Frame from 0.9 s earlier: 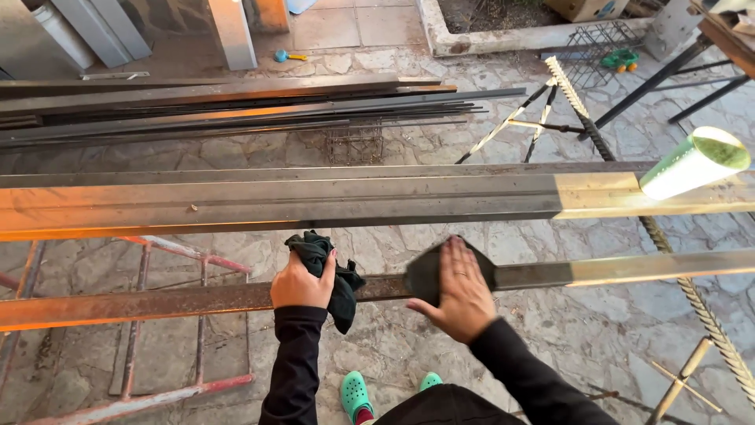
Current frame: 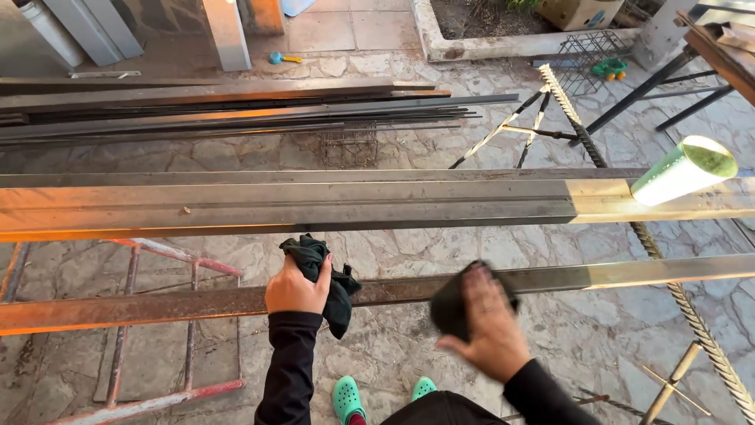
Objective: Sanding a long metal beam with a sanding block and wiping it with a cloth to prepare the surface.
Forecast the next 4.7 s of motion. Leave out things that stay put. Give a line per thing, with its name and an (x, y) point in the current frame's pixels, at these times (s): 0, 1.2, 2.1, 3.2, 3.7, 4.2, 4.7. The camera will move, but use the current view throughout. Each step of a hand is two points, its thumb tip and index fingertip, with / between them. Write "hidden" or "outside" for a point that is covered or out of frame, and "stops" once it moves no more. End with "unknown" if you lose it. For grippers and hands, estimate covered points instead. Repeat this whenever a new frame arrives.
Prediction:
dark sanding pad: (470, 301) (487, 275) (511, 292) (530, 301) (582, 272) (549, 286) (570, 290)
crumpled dark green cloth: (322, 277) (318, 276) (315, 277) (309, 276) stops
left hand: (329, 258)/(302, 264) (329, 258)/(297, 260) (324, 260)/(295, 266) (321, 258)/(290, 267) (317, 257)/(285, 264) (315, 257)/(288, 271) (316, 259)/(286, 270)
right hand: (435, 342)/(469, 273) (447, 292)/(490, 249) (472, 314)/(517, 267) (491, 336)/(541, 277) (537, 287)/(582, 251) (507, 308)/(548, 256) (532, 325)/(575, 268)

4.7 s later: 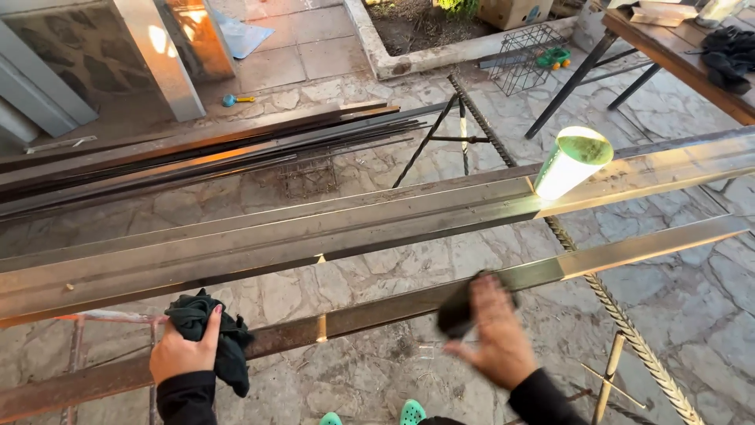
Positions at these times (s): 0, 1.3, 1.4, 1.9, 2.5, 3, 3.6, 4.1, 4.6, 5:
dark sanding pad: (473, 303) (414, 293) (379, 322) (392, 312) (332, 335) (362, 323) (318, 338) (349, 324) (325, 318) (310, 334)
right hand: (441, 346)/(475, 280) (373, 314)/(412, 264) (340, 365)/(375, 290) (363, 348)/(395, 287) (294, 385)/(330, 301) (333, 353)/(368, 293) (279, 386)/(315, 305) (315, 366)/(353, 295) (287, 352)/(326, 286) (269, 382)/(311, 299)

